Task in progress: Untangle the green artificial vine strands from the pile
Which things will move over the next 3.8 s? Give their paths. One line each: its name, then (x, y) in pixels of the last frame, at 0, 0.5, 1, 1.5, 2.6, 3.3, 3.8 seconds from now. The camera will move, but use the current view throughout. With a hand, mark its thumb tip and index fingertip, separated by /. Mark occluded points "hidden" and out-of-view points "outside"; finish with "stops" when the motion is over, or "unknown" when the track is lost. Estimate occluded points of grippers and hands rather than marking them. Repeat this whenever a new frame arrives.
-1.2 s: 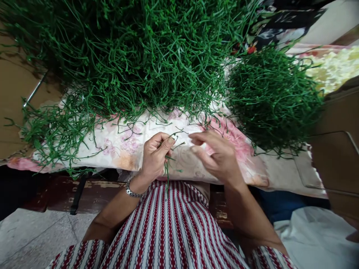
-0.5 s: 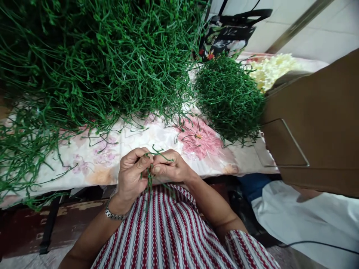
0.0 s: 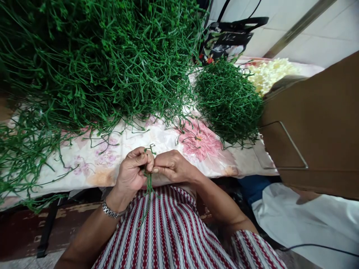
green artificial vine strand: (149, 178) (139, 168) (141, 158) (144, 160) (141, 168) (124, 169) outside
left hand: (149, 154)/(145, 161) (145, 145)/(142, 151) (137, 139)/(136, 138) (141, 141)/(142, 143) (151, 152)/(152, 149) (125, 141)/(125, 148) outside
right hand: (153, 171)/(157, 175) (179, 151)/(178, 149) (195, 147)/(192, 145) unknown

